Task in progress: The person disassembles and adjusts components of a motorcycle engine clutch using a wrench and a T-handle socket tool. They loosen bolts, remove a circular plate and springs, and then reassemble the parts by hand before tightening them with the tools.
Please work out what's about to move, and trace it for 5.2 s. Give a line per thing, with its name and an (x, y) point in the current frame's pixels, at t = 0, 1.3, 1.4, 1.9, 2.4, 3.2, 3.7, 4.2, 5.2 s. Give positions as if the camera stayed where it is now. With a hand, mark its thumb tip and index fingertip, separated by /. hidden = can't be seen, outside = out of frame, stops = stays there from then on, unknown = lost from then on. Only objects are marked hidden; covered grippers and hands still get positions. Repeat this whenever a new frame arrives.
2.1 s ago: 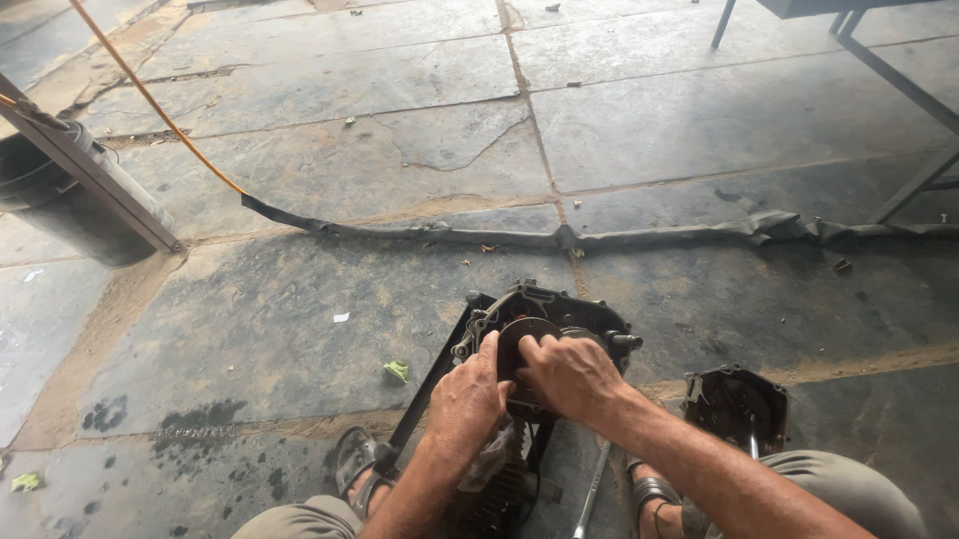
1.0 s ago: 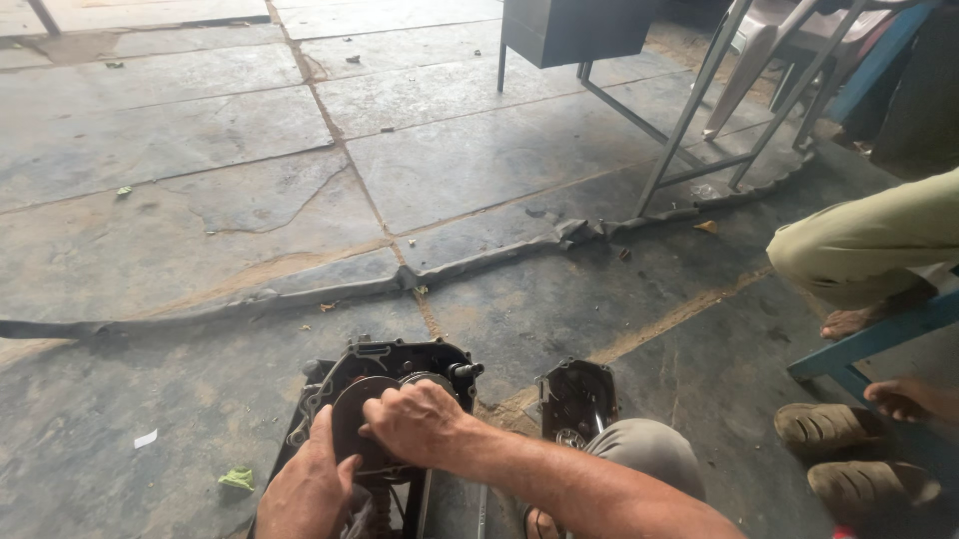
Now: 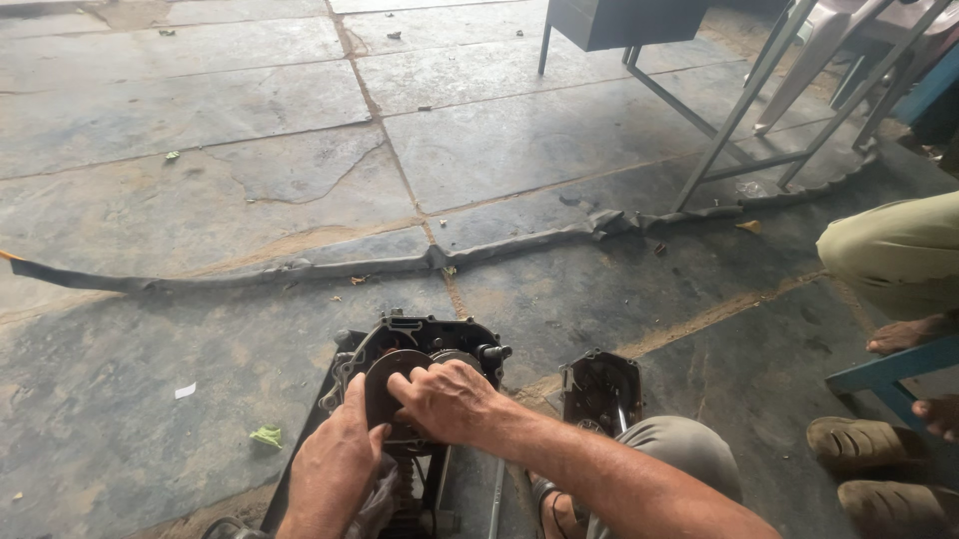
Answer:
left hand: (384, 430)/(354, 375) (385, 432)/(353, 376) (385, 432)/(353, 376) (385, 432)/(349, 376) (389, 432)/(354, 382) (445, 461)/(375, 366) (437, 447)/(374, 362) (435, 446)/(370, 363) (386, 400)/(370, 382)
right hand: (398, 402)/(416, 392) (398, 401)/(414, 392) (396, 402)/(414, 391) (412, 397)/(411, 394) (410, 397)/(417, 394) (430, 398)/(417, 384) (425, 399)/(417, 387) (418, 403)/(415, 390) (514, 402)/(513, 415)

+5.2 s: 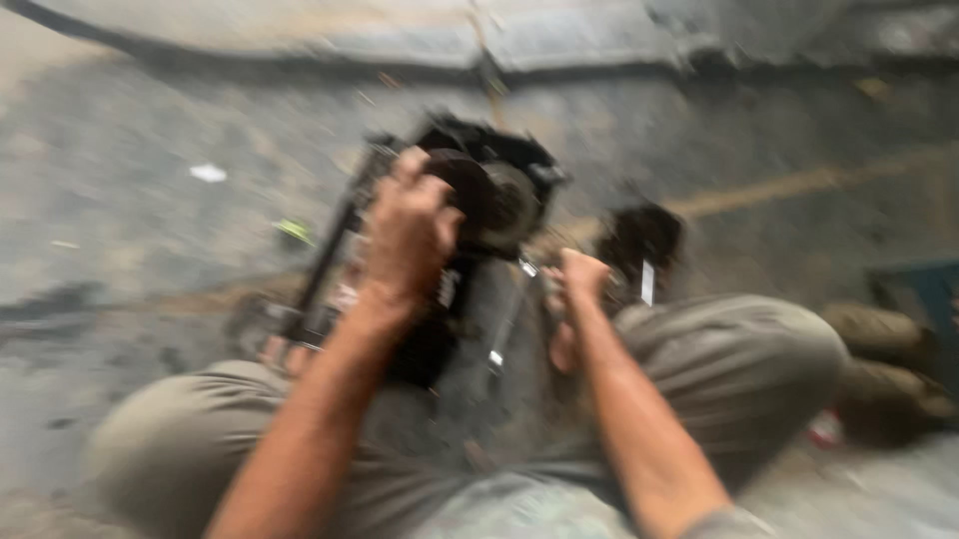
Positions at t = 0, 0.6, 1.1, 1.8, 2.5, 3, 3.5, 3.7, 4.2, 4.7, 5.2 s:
silver double-ended ring wrench: (511, 317) (500, 328) (542, 287) (562, 253) (606, 281) (585, 310) (572, 319) (575, 320) (589, 343) (580, 350) (584, 330)
left hand: (455, 220)/(441, 198) (471, 249)/(447, 193) (478, 284)/(440, 158) (438, 159)/(456, 158) (470, 202)/(464, 161) (460, 177)/(461, 165) (459, 180)/(460, 166) (460, 179)/(461, 166) (463, 171)/(461, 160) (525, 266)/(503, 183) (483, 292)/(505, 182)
right hand: (569, 259)/(565, 271) (509, 349)/(529, 346) (556, 296)/(540, 311) (536, 247)/(553, 272) (503, 265)/(510, 296) (496, 258)/(496, 298) (492, 262)/(488, 299) (493, 261)/(490, 299) (491, 257)/(486, 288) (490, 263)/(481, 294) (488, 253)/(472, 287)

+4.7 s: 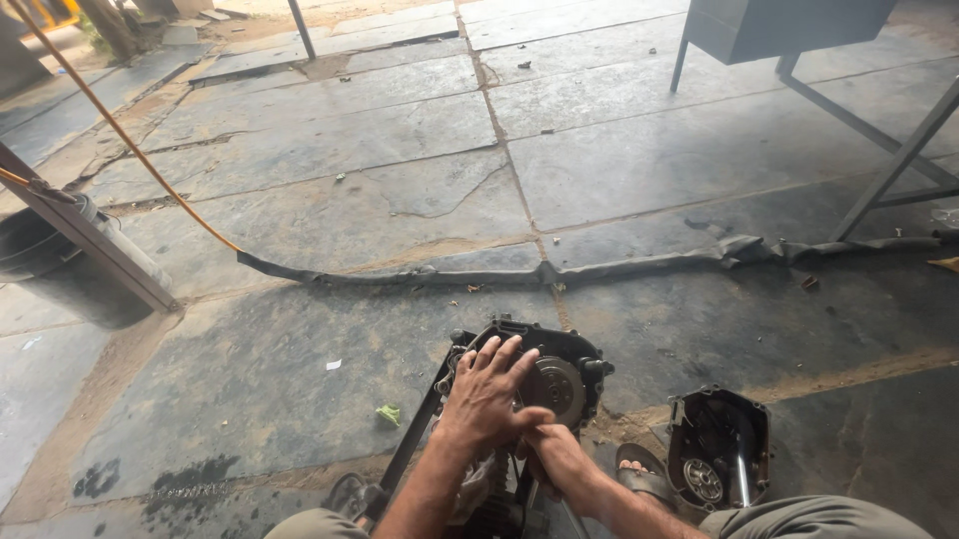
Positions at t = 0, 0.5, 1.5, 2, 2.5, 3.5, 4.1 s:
silver double-ended ring wrench: (554, 472) (550, 461) (559, 468) (561, 470) (563, 466) (588, 425) (582, 426)
left hand: (556, 422)/(533, 351) (522, 447)/(535, 351) (522, 422)/(528, 355) (523, 422)/(527, 354) (531, 437)/(528, 343) (512, 433)/(531, 343) (524, 435)/(544, 350)
right hand: (529, 420)/(522, 450) (526, 411)/(515, 444) (533, 413)/(519, 443) (532, 414)/(516, 443) (534, 411)/(528, 443) (573, 361)/(565, 403) (570, 360)/(561, 402)

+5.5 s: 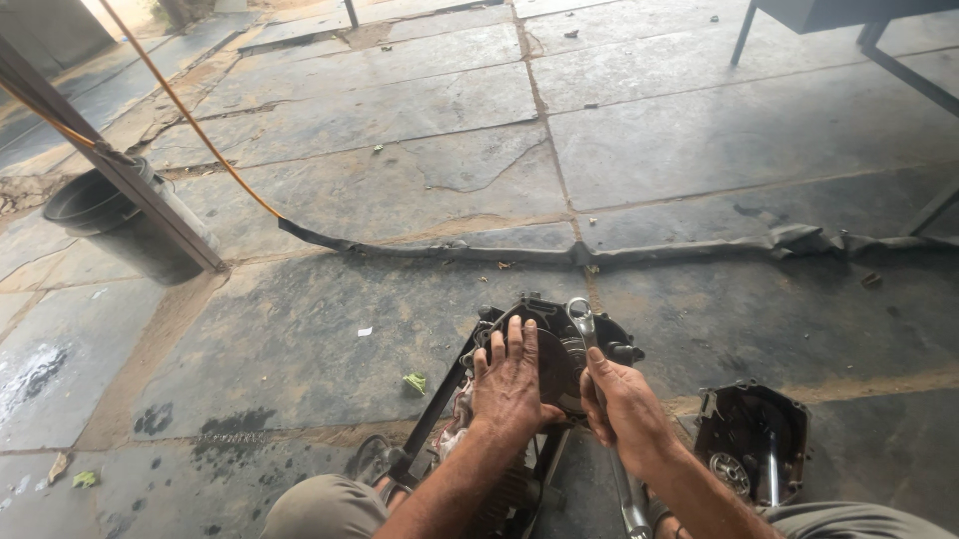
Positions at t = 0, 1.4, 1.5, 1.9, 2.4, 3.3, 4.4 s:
silver double-ended ring wrench: (607, 421) (636, 398) (637, 402) (631, 400) (629, 404) (629, 410) (630, 402)
left hand: (563, 422)/(526, 322) (529, 424)/(539, 327) (532, 429)/(543, 329) (547, 423)/(531, 324) (573, 408)/(521, 330) (571, 416)/(563, 340) (500, 324)/(479, 295)
right hand: (600, 352)/(588, 392) (637, 333)/(620, 377) (637, 334)/(620, 377) (635, 337)/(617, 377) stops

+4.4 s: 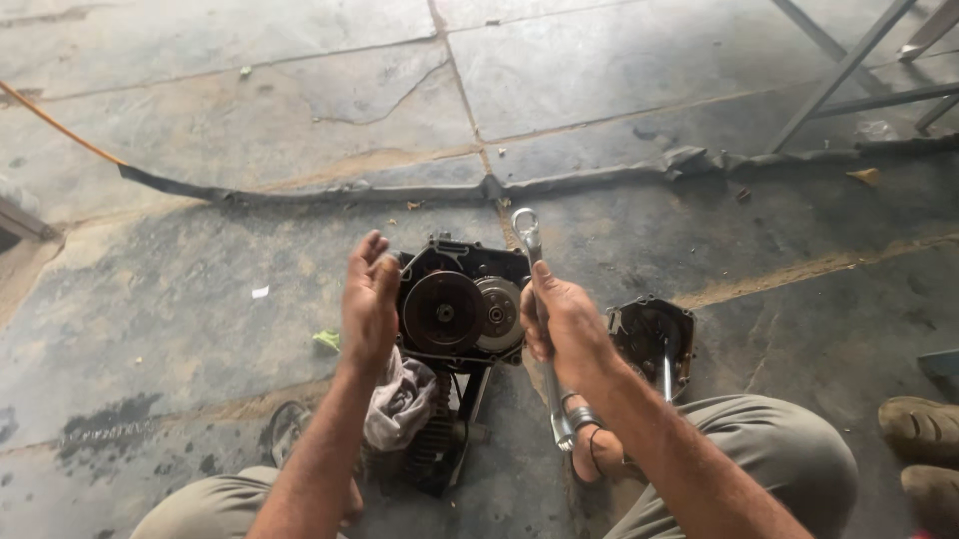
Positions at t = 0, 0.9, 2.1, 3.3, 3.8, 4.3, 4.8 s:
silver double-ended ring wrench: (545, 329) (545, 328) (522, 354) (535, 344) stops
left hand: (403, 263)/(378, 232) (434, 320)/(421, 286) (428, 287)/(427, 286) (440, 315)/(422, 296) (443, 299)/(420, 294) (437, 296)/(422, 293) (435, 294)/(419, 293)
right hand: (544, 266)/(527, 311) (546, 265)/(522, 304) (487, 326)/(495, 357) (476, 320)/(496, 342) (479, 333)/(515, 349) (479, 330)/(509, 350) (476, 330)/(506, 349)

